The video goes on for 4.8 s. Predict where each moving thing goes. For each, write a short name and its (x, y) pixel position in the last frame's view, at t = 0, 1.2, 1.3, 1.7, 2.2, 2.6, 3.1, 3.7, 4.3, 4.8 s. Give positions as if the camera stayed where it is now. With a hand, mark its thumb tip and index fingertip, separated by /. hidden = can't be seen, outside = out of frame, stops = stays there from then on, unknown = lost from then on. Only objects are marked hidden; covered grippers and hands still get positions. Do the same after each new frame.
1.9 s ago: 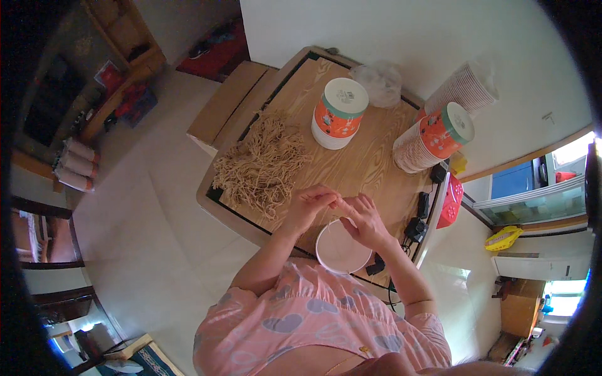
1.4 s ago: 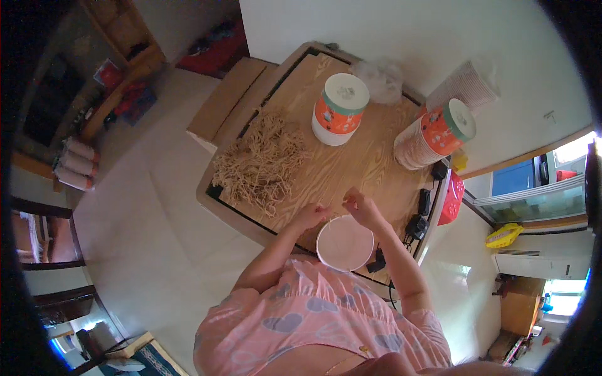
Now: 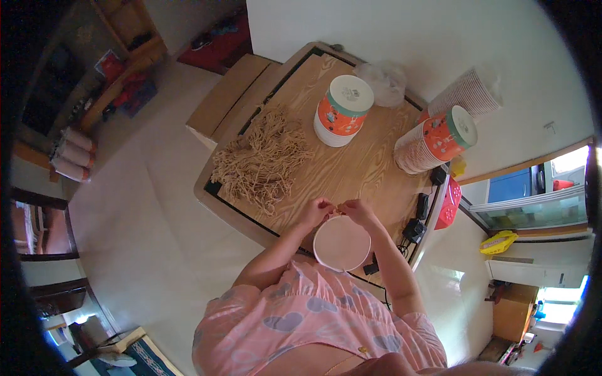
orange paper Halloween bucket: (341, 243) (343, 247) (344, 246) (344, 242) (345, 245) (345, 243) (344, 242) (345, 242) (345, 209) (357, 226)
piece of tan twine: (336, 211) (343, 219) (344, 218) (346, 223) (346, 227) hidden hidden hidden (348, 212) (351, 228)
left hand: (332, 207)/(332, 208) (340, 219)/(339, 216) (342, 216)/(340, 214) (346, 219)/(345, 215) (347, 222)/(346, 218) (344, 222)/(347, 217) (345, 222)/(344, 218) (344, 220)/(344, 217) (344, 210)/(341, 208) (350, 183)/(349, 184)
right hand: (341, 208)/(341, 210) (345, 219)/(346, 221) (347, 218)/(348, 220) (349, 223)/(350, 222) (348, 227)/(349, 225) (348, 227)/(352, 224) (355, 232)/(357, 227) (353, 232)/(352, 228) (355, 222)/(359, 213) (376, 201)/(370, 194)

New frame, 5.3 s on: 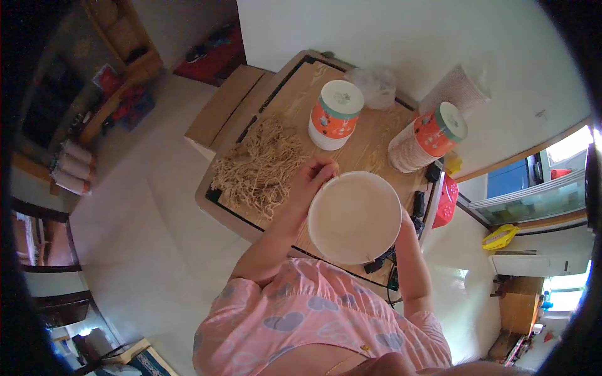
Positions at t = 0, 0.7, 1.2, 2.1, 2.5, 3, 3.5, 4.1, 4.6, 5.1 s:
orange paper Halloween bucket: (355, 217) (398, 169) (413, 175) (478, 142) (470, 128) (456, 125) (449, 131) (447, 130) stops
piece of tan twine: (348, 216) (412, 158) hidden hidden hidden hidden hidden hidden hidden hidden
left hand: (334, 168)/(335, 167) (374, 267)/(375, 257) (347, 190)/(344, 170) (455, 178)/(457, 175) (457, 160)/(458, 161) (450, 158)/(452, 158) (442, 164)/(442, 163) (435, 161)/(437, 162) (435, 165)/(437, 166) (432, 167)/(434, 167)
right hand: (382, 197)/(374, 194) (426, 183)/(421, 171) (456, 186)/(455, 186) (500, 170)/(501, 167) (495, 147)/(495, 143) (486, 136)/(485, 131) (477, 142)/(477, 138) (472, 141)/(471, 136) (470, 142)/(469, 138) (466, 142)/(467, 139)

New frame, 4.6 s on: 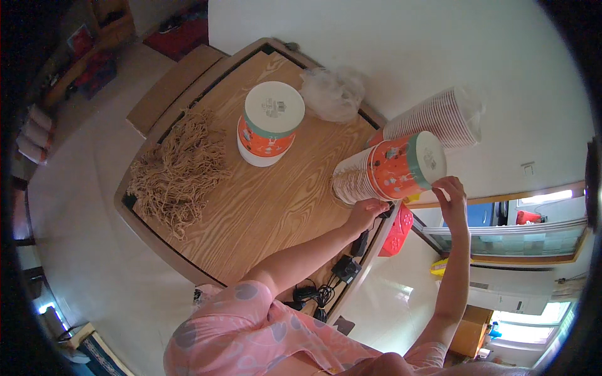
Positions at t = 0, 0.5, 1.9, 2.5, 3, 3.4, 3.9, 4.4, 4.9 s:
orange paper Halloween bucket: (270, 118) (270, 118) (270, 118) (270, 118) (270, 118) (264, 121) (274, 112) (236, 185) (233, 239)
left hand: (384, 207)/(387, 207) (381, 207)/(384, 207) (346, 222)/(348, 216) (192, 244)/(193, 244) (219, 155)/(222, 155) (228, 127)/(230, 127) (235, 121)/(233, 123) (210, 160)/(213, 154) (206, 226)/(208, 223)
right hand: (437, 191)/(438, 186) (432, 191)/(434, 186) (425, 188)/(426, 184) (407, 168)/(409, 163) (291, 154)/(291, 152) (287, 147)/(285, 147) (296, 140)/(291, 143) (297, 191)/(284, 191) (274, 256)/(270, 261)

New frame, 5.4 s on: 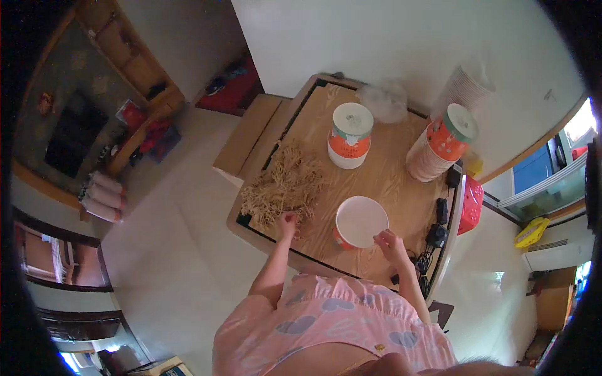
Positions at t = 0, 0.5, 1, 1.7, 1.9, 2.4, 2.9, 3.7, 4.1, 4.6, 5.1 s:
piece of tan twine: hidden (286, 194) (280, 184) (305, 156) (304, 156) (308, 159) (339, 148) (343, 169) (381, 198) (378, 207) (362, 213)
left hand: (293, 214)/(293, 216) (290, 190)/(287, 191) (264, 156)/(264, 156) (304, 156)/(302, 154) (301, 160)/(300, 157) (305, 160)/(303, 154) (283, 171)/(281, 168) (287, 179)/(285, 176) (342, 204)/(338, 197) (344, 213)/(340, 212) (343, 221)/(346, 216)
right hand: (378, 239)/(378, 240) (377, 224)/(378, 221) (384, 212)/(382, 203) (313, 154)/(309, 159) (314, 143)/(311, 146) (314, 151)/(308, 157) (404, 131)/(398, 125) (405, 161)/(399, 163) (424, 196)/(416, 194) (409, 209)/(412, 205) (377, 222)/(377, 212)

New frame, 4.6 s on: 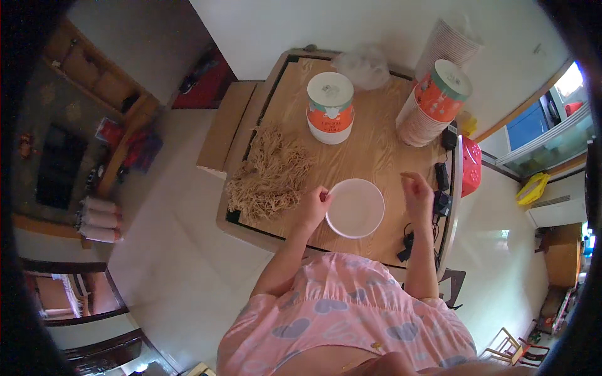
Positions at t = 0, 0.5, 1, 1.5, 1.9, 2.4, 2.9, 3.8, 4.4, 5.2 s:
orange paper Halloween bucket: (355, 208) (339, 202) (339, 200) (344, 222) (344, 227) (348, 227) (326, 184) (331, 224) (330, 229) (325, 214)
piece of tan twine: (367, 182) (350, 195) (349, 194) (340, 189) (342, 191) (343, 192) (339, 195) (331, 191) (328, 196) (330, 188)
left hand: (331, 195)/(327, 195) (329, 208)/(332, 202) (330, 209)/(329, 204) (321, 197)/(320, 195) (323, 199)/(322, 197) (324, 198)/(323, 200) (311, 205)/(309, 205) (308, 200)/(306, 196) (310, 203)/(308, 200) (300, 188)/(297, 186)
right hand: (402, 180)/(405, 175) (369, 200)/(366, 190) (370, 197)/(368, 189) (365, 197)/(363, 190) (365, 199)/(364, 193) (365, 197)/(364, 191) (360, 195)/(361, 183) (356, 196)/(359, 196) (350, 201)/(353, 199) (367, 189)/(362, 194)

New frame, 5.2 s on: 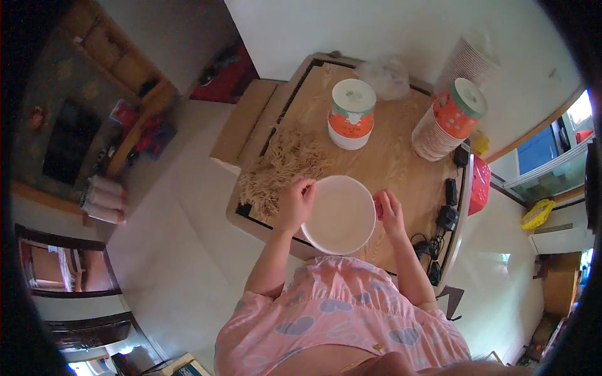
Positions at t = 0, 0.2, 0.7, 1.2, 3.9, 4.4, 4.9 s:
orange paper Halloween bucket: (339, 214) (336, 201) (346, 177) (368, 183) (362, 211) (361, 204) (361, 204)
piece of tan twine: (345, 191) (340, 189) hidden hidden (361, 214) (341, 227) (339, 231)
left hand: (317, 187)/(314, 185) (308, 183)/(305, 181) (322, 198)/(308, 174) (236, 374)/(245, 358) (338, 228)/(335, 235) (337, 229)/(337, 239) (333, 225)/(339, 228)
right hand: (380, 195)/(375, 200) (380, 196)/(376, 203) (363, 199)/(358, 206) (400, 188)/(395, 195) (389, 201)/(389, 202) (398, 189)/(399, 187) (350, 248)/(351, 243)

